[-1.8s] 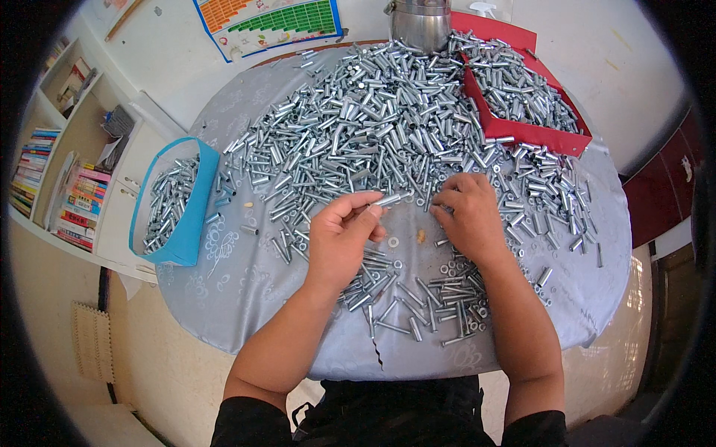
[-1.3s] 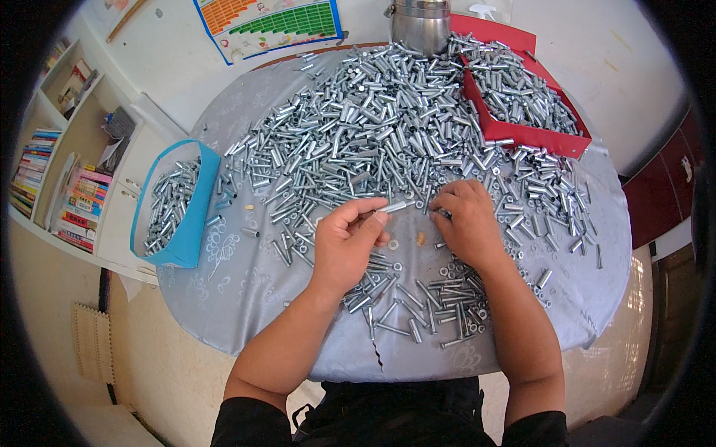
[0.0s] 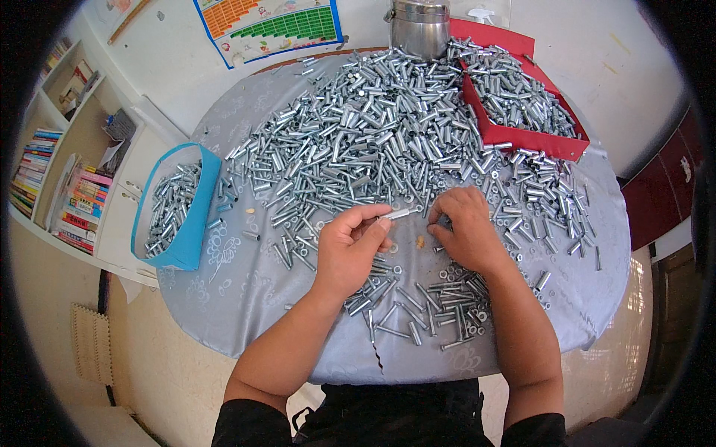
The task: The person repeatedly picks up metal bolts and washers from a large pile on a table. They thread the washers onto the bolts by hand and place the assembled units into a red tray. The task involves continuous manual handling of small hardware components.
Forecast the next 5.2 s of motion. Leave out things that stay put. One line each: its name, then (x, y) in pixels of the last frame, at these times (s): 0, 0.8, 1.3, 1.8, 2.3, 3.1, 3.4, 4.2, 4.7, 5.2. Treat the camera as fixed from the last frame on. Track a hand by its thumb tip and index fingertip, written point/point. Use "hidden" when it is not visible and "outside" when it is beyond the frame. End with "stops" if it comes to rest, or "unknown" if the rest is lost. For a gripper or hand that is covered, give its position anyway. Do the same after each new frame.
right hand: (438, 228)/(439, 219) (431, 219)/(423, 211) (430, 220)/(425, 211) (447, 215)/(438, 208) (440, 214)/(433, 204) (434, 224)/(433, 217) (431, 220)/(431, 215) (445, 226)/(445, 224) (450, 238)/(447, 229) (434, 228)/(436, 217)

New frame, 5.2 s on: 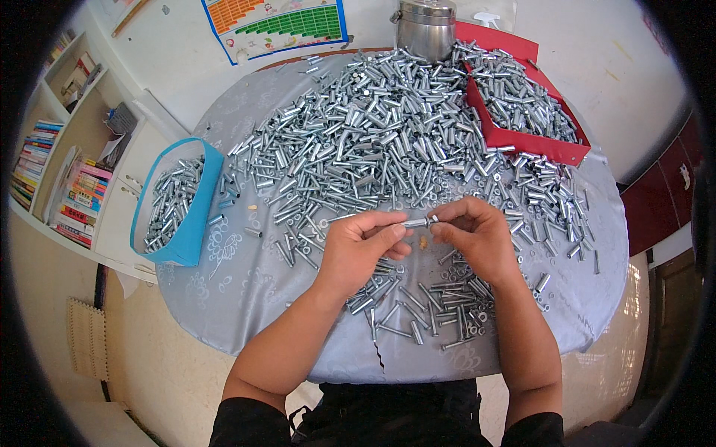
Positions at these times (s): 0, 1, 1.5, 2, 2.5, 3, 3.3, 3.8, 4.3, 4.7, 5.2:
metal bolt with sleeve: (415, 223) (416, 226) (417, 226) (417, 225) (418, 227) (416, 225) (418, 226) (421, 226) (419, 225) (426, 261) hidden
right hand: (437, 229)/(439, 217) (439, 222)/(435, 224) (437, 220)/(434, 226) (437, 223)/(433, 226) (435, 230)/(433, 226) (434, 232)/(433, 227) (434, 230)/(434, 220) (438, 227)/(436, 218) (436, 227)/(433, 217) (442, 239)/(441, 242) (501, 180)/(486, 179)

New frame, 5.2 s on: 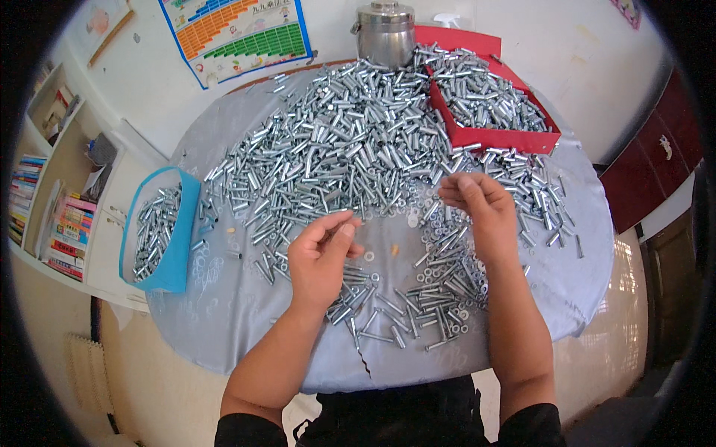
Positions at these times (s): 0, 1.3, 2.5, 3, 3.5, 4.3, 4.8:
long metal bolt: (401, 276) (400, 257) (379, 234) (379, 237) (376, 233) (375, 228) (374, 228)
left hand: (348, 227)/(351, 213) (389, 278)/(393, 264) (365, 241)/(361, 232) (365, 241)/(362, 233) (362, 237)/(359, 230) stops
right hand: (465, 178)/(450, 179) (465, 179)/(455, 187) (459, 204)/(459, 199) (454, 243)/(452, 237) (463, 307)/(462, 287) (420, 211)/(417, 195) (418, 217)/(414, 206)

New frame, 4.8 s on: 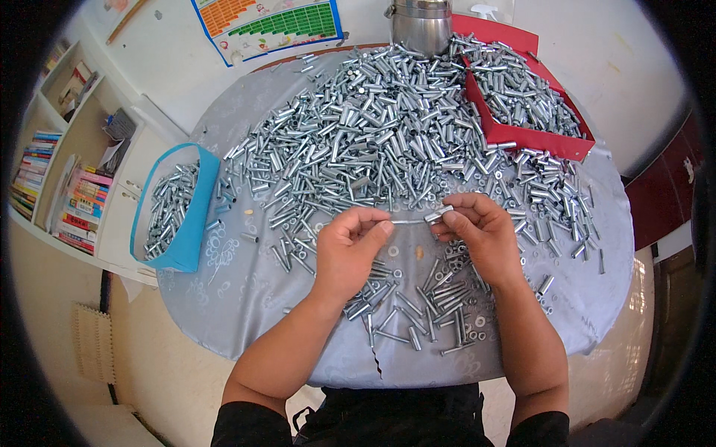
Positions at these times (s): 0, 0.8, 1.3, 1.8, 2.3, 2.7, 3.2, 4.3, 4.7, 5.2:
metal sleeve tube: (443, 211) (447, 210) (427, 228) (416, 225) (403, 215) (405, 216) (409, 218) (414, 225) (416, 226) (405, 213)
left hand: (388, 226)/(386, 219) (388, 225)/(386, 217) (393, 230)/(392, 221) (400, 239)/(403, 224) (389, 227)/(391, 213) (392, 229)/(393, 215) (394, 231)/(397, 218) (400, 237)/(403, 224) (401, 237)/(404, 224) (391, 227)/(391, 213)
right hand: (449, 215)/(445, 202) (450, 220)/(443, 205) (437, 235)/(434, 220) (446, 223)/(440, 216) (447, 248)/(449, 242) (446, 252)/(448, 248) (449, 258)/(453, 250) (439, 231)/(439, 225) (444, 223)/(444, 213) (470, 214)/(469, 204)

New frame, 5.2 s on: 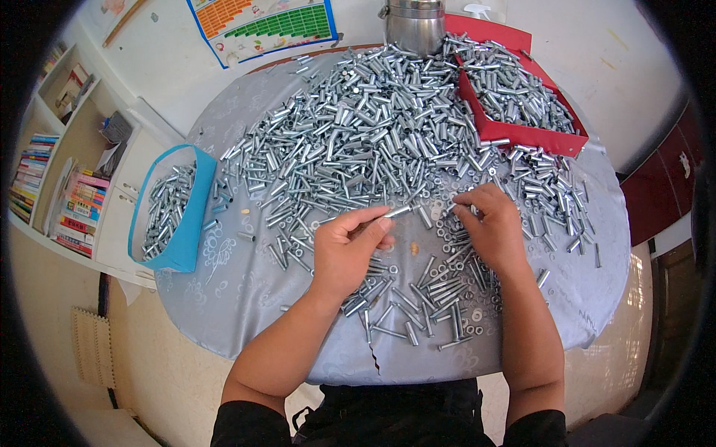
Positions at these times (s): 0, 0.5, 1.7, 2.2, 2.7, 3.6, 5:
right hand: (464, 210)/(463, 201) (437, 207)/(438, 203) (429, 217)/(426, 209) (432, 219)/(430, 211) (435, 216)/(428, 212) (433, 221)/(433, 210) (434, 226)/(430, 212)

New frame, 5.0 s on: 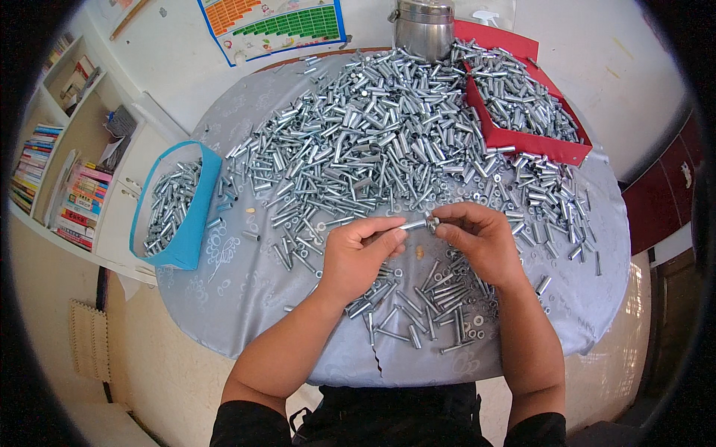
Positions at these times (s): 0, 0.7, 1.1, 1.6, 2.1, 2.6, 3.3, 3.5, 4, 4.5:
right hand: (440, 231)/(436, 216) (443, 228)/(441, 214) (442, 232)/(439, 228) (438, 235)/(436, 228) (438, 230)/(434, 222) (435, 230)/(430, 225) (511, 173)/(498, 157) (494, 183)/(479, 180) (462, 210)/(461, 204) (444, 266)/(439, 258)

